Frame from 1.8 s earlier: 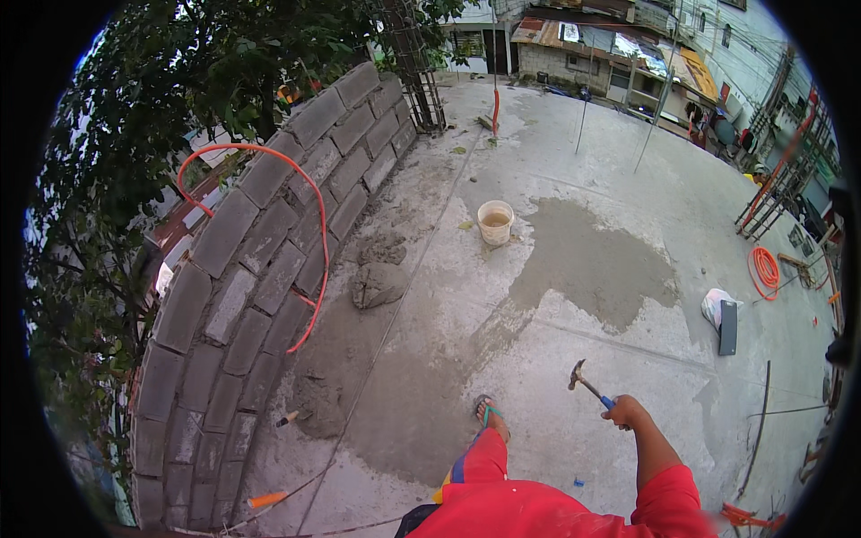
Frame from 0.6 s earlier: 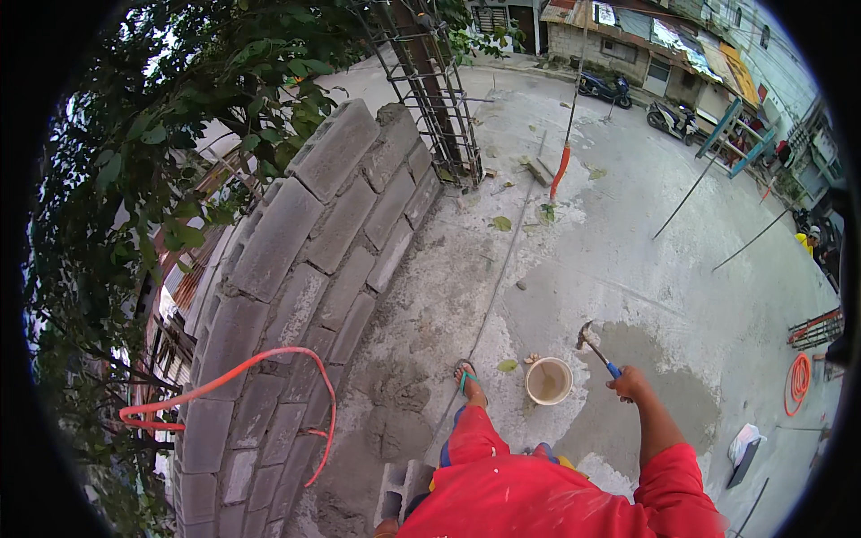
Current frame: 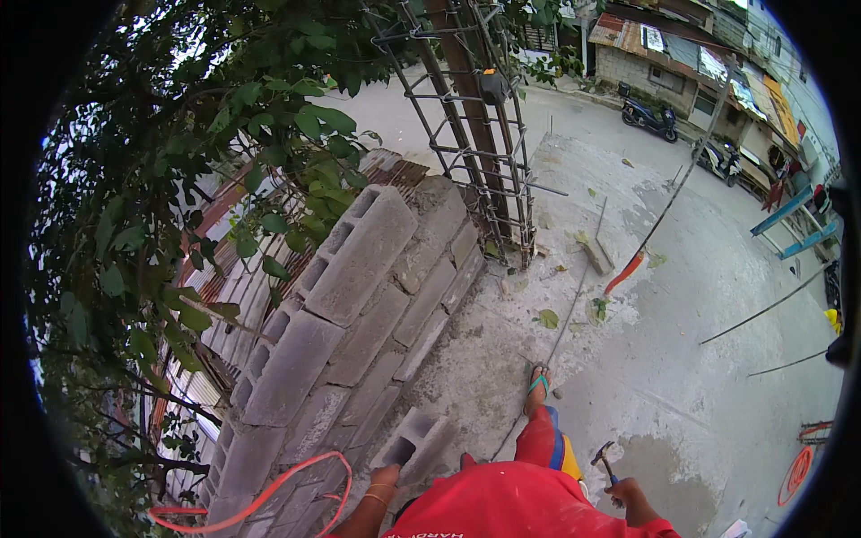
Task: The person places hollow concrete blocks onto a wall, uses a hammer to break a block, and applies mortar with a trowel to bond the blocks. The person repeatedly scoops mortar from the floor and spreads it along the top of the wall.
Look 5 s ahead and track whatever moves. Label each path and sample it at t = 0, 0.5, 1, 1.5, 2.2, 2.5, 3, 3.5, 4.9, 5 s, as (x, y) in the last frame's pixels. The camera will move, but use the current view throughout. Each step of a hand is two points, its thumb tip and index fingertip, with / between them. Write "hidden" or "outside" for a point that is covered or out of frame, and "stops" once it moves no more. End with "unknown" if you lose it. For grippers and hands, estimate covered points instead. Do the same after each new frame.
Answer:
blue-handled claw hammer: (608, 469) (605, 339) (600, 321) (597, 308) (615, 344) (582, 350) (543, 344) (538, 338) (532, 305) (533, 303)
gray hollow concrete block: (414, 445) (454, 280) (446, 198) (446, 197) (479, 298) (499, 333) (513, 333) (508, 340) (520, 342) (520, 340)
left hand: (399, 464)/(397, 467) (437, 300)/(434, 307) (433, 215)/(434, 224) (431, 213)/(434, 223) (461, 304)/(457, 313) (487, 339)/(483, 346) (506, 342)/(502, 349) (502, 349)/(500, 353) (508, 353)/(504, 361) (508, 353)/(504, 360)
right hand: (603, 490)/(610, 494) (608, 358)/(616, 360) (594, 330)/(604, 331) (596, 318)/(606, 320) (620, 344)/(627, 351) (581, 339)/(578, 347) (546, 333)/(538, 334) (539, 327)/(532, 329) (535, 294)/(541, 295) (537, 294)/(543, 295)

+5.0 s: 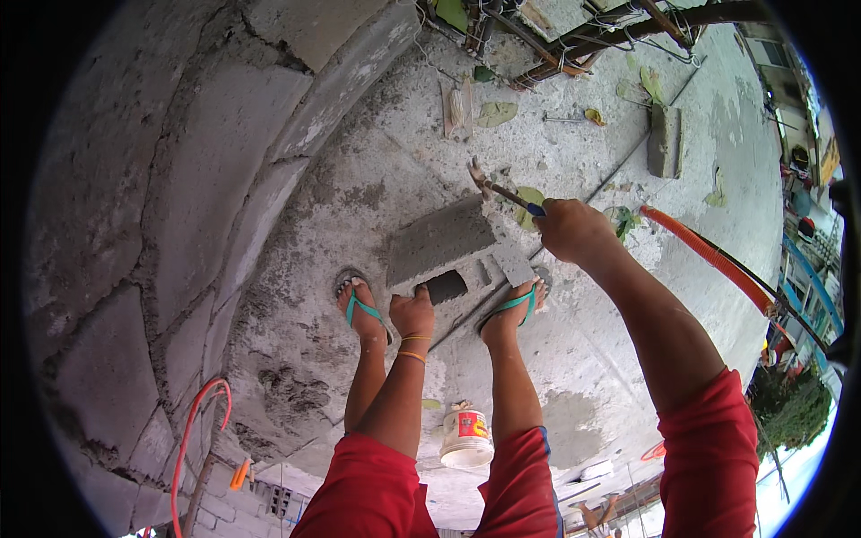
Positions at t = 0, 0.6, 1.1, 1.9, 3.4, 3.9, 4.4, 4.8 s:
blue-handled claw hammer: (511, 198) (505, 165) (532, 240) stops
gray hollow concrete block: (455, 253) (440, 248) (426, 246) (399, 381) hidden hidden hidden hidden
left hand: (422, 282)/(413, 290) (422, 277)/(413, 285) (426, 276)/(401, 273) (414, 417)/(403, 391) unknown
right hand: (538, 222)/(550, 221) (539, 210)/(546, 218) (465, 256)/(458, 217) (435, 442)/(454, 408) unknown

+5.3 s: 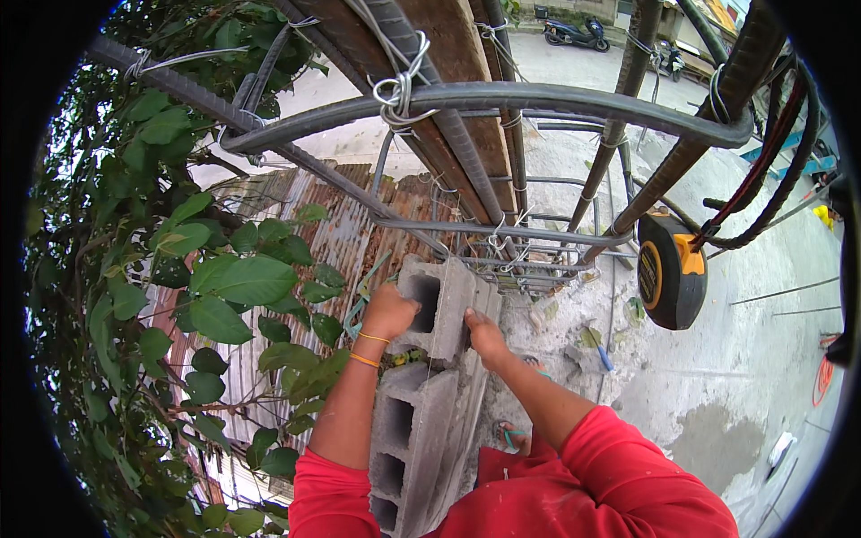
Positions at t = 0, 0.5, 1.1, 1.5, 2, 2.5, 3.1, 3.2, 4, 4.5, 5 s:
gray hollow concrete block: (436, 305) (438, 305) (439, 297) (417, 307) (401, 319) (435, 301) (433, 303) (434, 302) (437, 296) stops
left hand: (416, 304)/(408, 300) (419, 302)/(405, 294) (422, 307)/(402, 300) (423, 302)/(404, 298) (407, 292)/(411, 302) (414, 305)/(400, 305) (403, 305)/(405, 304) (405, 305)/(406, 303) (390, 344)/(377, 324) (366, 387)/(354, 368) (390, 360)/(378, 341)
right hand: (469, 309)/(467, 313) (482, 302)/(482, 302) (483, 308)/(479, 310) (479, 342)/(477, 341) (429, 312)/(430, 300) (491, 308)/(487, 310) (477, 299)/(462, 303) (477, 299)/(463, 303) (470, 371)/(466, 369) (487, 380)/(480, 377) (469, 297)/(467, 290)

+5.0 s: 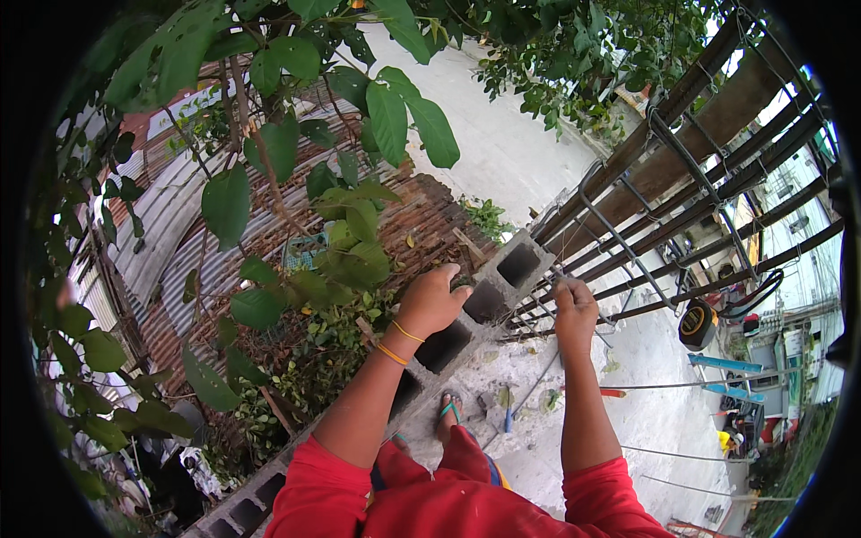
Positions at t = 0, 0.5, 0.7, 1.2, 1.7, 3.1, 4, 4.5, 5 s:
left hand: (467, 289)/(454, 268) (480, 280)/(471, 269) (474, 279)/(462, 265) (479, 385)/(476, 375) (482, 466)/(484, 454) outside outside outside outside
right hand: (554, 286)/(550, 282) (525, 304)/(521, 287) (537, 315)/(531, 302) (547, 461)/(550, 451) outside outside outside outside outside

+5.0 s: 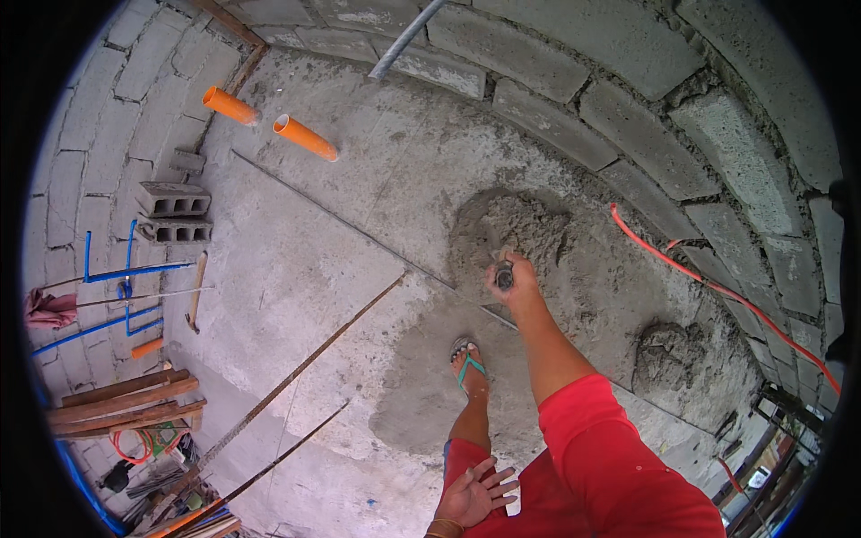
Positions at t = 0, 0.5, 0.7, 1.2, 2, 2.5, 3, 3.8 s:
masonry trowel: (507, 261) (659, 430) (688, 461) (725, 450) (701, 375) (686, 377) (692, 410) (666, 385)
left hand: (469, 468)/(497, 462) (543, 466)/(547, 464) (599, 482)/(592, 478) (696, 464)/(690, 460) (681, 447)/(677, 440) (683, 444)/(678, 438) (675, 439)/(670, 434) (673, 440)/(668, 435)
right hand: (510, 254)/(499, 259) (646, 461)/(639, 449) (676, 484)/(674, 474) (716, 468)/(718, 459) (701, 390)/(701, 381) (683, 391)/(683, 384) (686, 418)/(689, 412) (662, 400)/(663, 398)

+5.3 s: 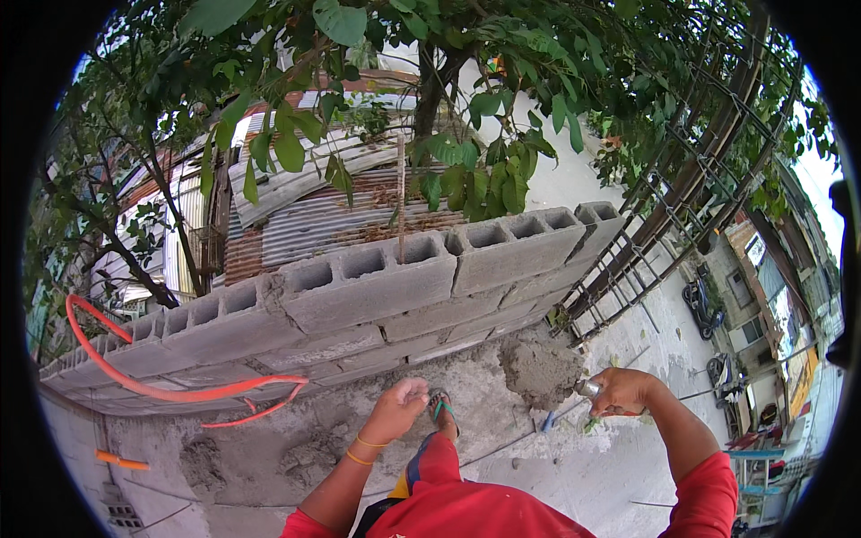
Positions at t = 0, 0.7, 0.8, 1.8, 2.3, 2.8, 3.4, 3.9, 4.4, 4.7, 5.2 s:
masonry trowel: (576, 385) (519, 207) (522, 207) (475, 185) (508, 196) (504, 229) (550, 239) (595, 290) (526, 293) (486, 306) (457, 318)
left hand: (423, 398)/(424, 386) (464, 294)/(458, 283) (466, 293)/(459, 283) (463, 282)/(459, 278) (466, 288)/(469, 285) (417, 324)/(421, 323) (399, 386)/(400, 386) (419, 479)/(421, 479) (430, 513)/(430, 511) (423, 520)/(424, 519) (414, 518)/(413, 517)
right hand: (593, 414)/(596, 406) (545, 215)/(542, 207) (543, 217)/(542, 207) (502, 176)/(503, 177) (535, 199)/(530, 191) (526, 242)/(522, 225) (571, 257)/(565, 245) (602, 292)/(608, 287) (534, 296)/(543, 286) (495, 311)/(505, 299) (474, 324)/(476, 314)

